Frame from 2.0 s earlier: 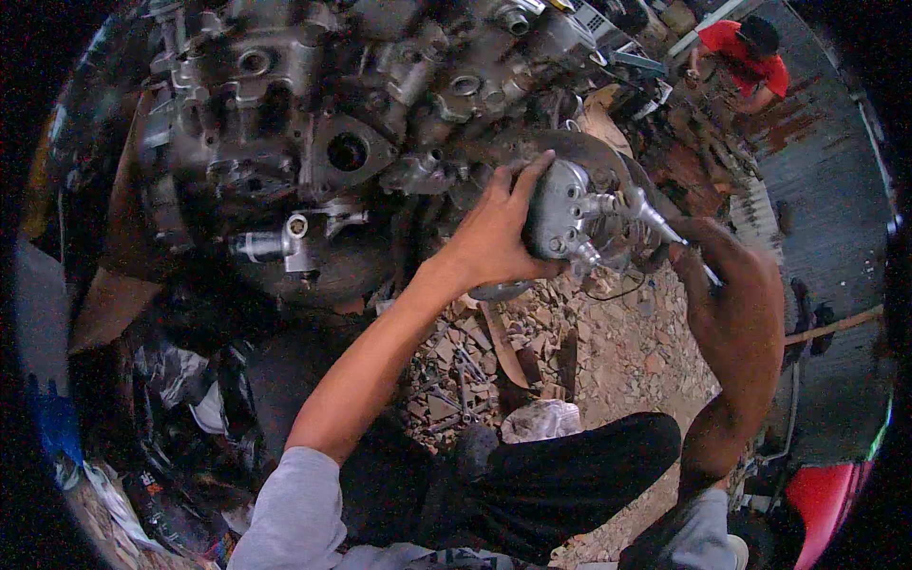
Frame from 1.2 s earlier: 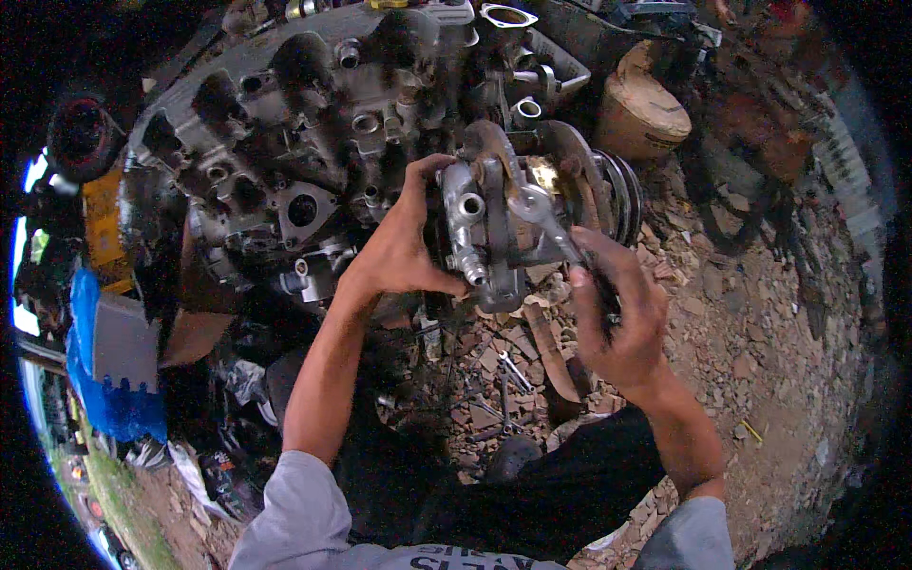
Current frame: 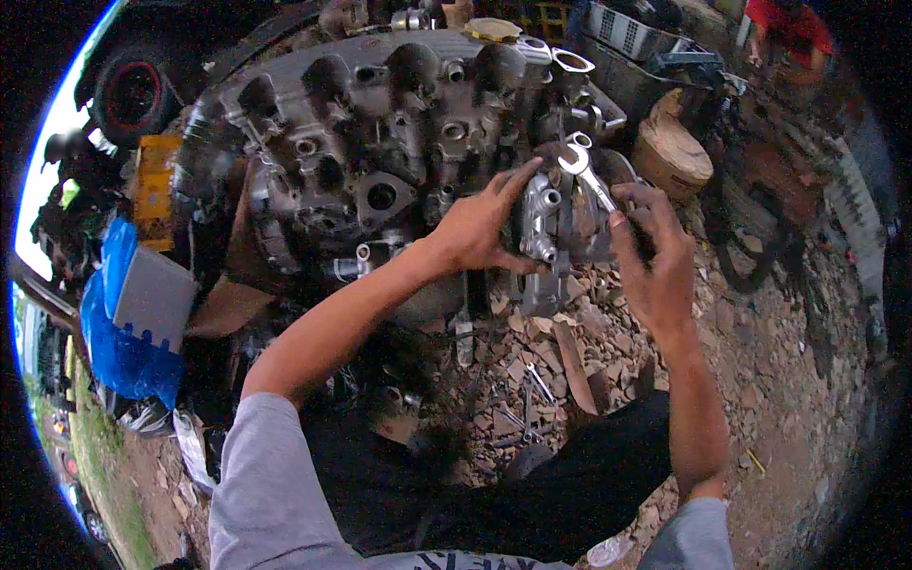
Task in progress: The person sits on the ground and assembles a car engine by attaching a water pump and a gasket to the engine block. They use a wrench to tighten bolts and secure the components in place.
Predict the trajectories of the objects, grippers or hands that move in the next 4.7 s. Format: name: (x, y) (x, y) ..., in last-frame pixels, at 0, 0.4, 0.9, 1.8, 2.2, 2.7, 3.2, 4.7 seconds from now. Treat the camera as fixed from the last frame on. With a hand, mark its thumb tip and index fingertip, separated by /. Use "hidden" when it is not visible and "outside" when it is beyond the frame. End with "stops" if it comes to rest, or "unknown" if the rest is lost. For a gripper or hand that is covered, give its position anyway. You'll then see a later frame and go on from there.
silver combination wrench: (600, 191) (612, 229) (568, 250) (566, 252) (566, 253) (565, 288) (564, 287) (549, 295)
left hand: (531, 273)/(530, 158) (534, 266)/(520, 234) (546, 259)/(533, 245) (552, 269)/(538, 231) (561, 271)/(537, 210) (553, 282)/(539, 223) (555, 282)/(535, 222) (543, 283)/(537, 226)
right hand: (618, 214)/(623, 189) (632, 261)/(637, 238) (586, 256)/(592, 238) (576, 256)/(575, 234) (574, 254)/(574, 223) (574, 296)/(570, 276) (572, 300)/(568, 281) (554, 316)/(555, 296)

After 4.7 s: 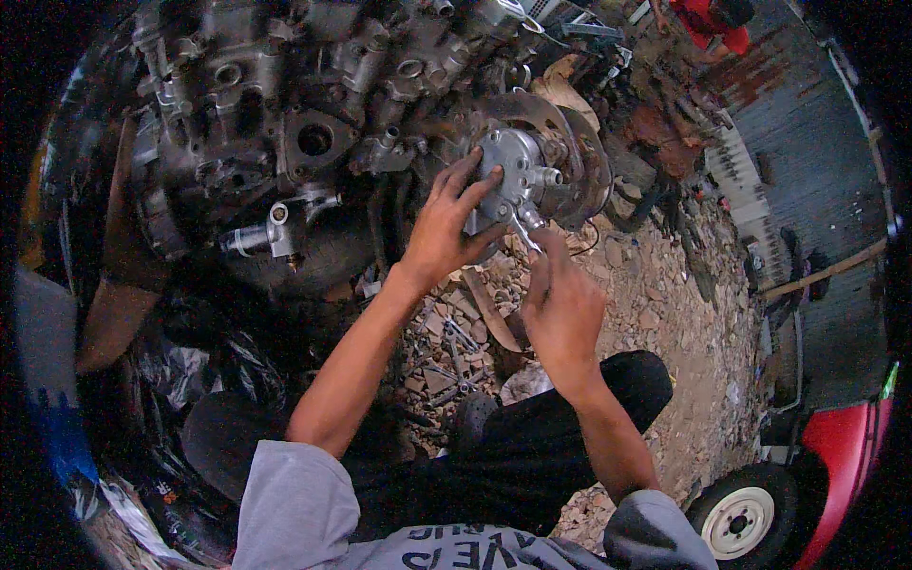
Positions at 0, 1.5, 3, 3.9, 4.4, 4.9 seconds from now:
silver combination wrench: (532, 239) (532, 243) (547, 267) (565, 292) (562, 288) (556, 277)
socket wrench with chrome socket: hidden hidden (437, 375) (551, 320) (657, 250) (614, 274)
left hand: (498, 229)/(499, 173) (538, 237)/(480, 149) (527, 269)/(544, 230) (563, 289)/(571, 270) (558, 291)/(560, 277) (554, 264)/(540, 259)
right hand: (539, 259)/(537, 240) (527, 254)/(527, 274) (463, 380)/(457, 372) (578, 329)/(586, 321) (638, 290)/(645, 279) (602, 289)/(618, 295)

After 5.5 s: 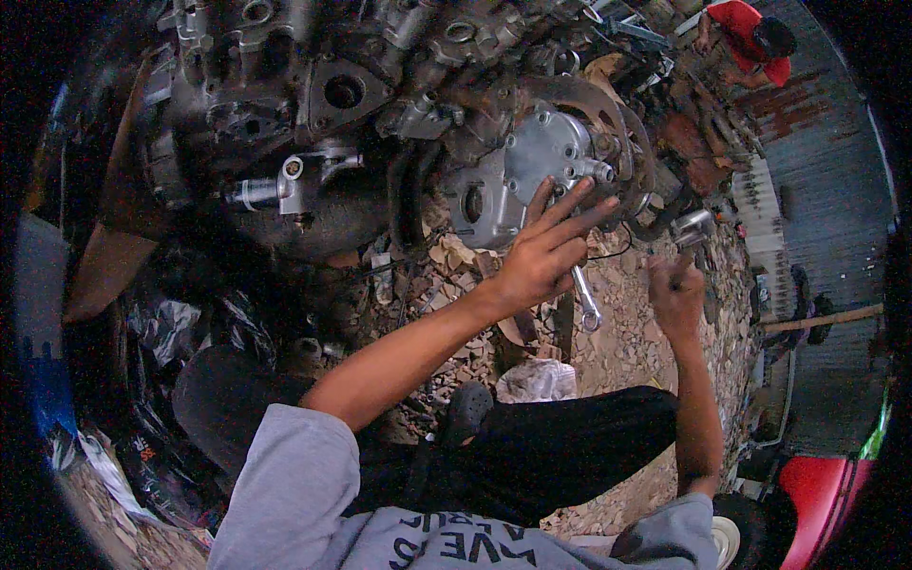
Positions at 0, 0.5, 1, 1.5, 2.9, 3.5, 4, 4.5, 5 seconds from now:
silver combination wrench: (580, 282) (585, 283) (587, 284) (573, 283) (465, 210) hidden hidden hidden hidden
socket wrench with chrome socket: (687, 248) (737, 251) (612, 304) (639, 270) (448, 357) (455, 360) (481, 357) stops
left hand: (583, 254)/(564, 258) (580, 264)/(571, 260) (577, 266)/(569, 260) (575, 262)/(567, 260) (488, 217)/(468, 209) (389, 316)/(385, 315) (397, 343)/(393, 338) (402, 346)/(398, 339) (407, 341)/(399, 335)
right hand: (646, 274)/(652, 283) (649, 280)/(653, 273) (629, 282)/(635, 286) (622, 285)/(627, 291) (464, 339)/(458, 335) (472, 350)/(473, 347) (480, 342)/(480, 342) (441, 339)/(444, 331) (422, 337)/(429, 332)

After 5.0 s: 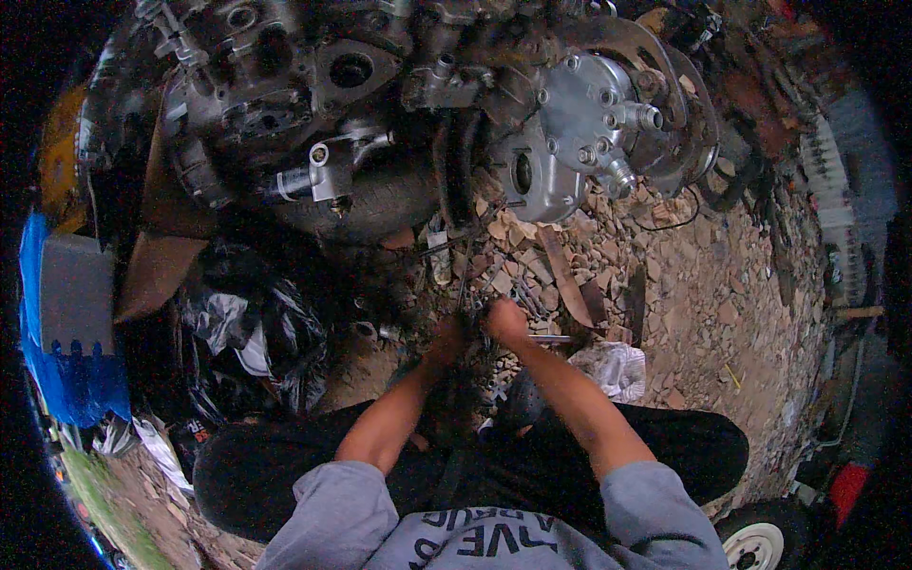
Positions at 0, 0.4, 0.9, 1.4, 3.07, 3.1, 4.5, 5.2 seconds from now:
small metal bolt: hidden hidden hidden hidden (675, 206) (675, 208) (696, 201) hidden
left hand: (474, 319)/(467, 312) (506, 265)/(501, 265) (519, 173)/(516, 171) (589, 100)/(577, 88) (658, 173)/(641, 188) (660, 178)/(641, 189) (649, 215)/(665, 182) (578, 115)/(565, 103)
right hand: (489, 314)/(496, 309) (517, 289)/(522, 270) (591, 308)/(592, 266) (694, 194)/(694, 155) (670, 235)/(694, 197) (671, 235)/(695, 199) (711, 156)/(692, 147) (722, 143)/(703, 180)

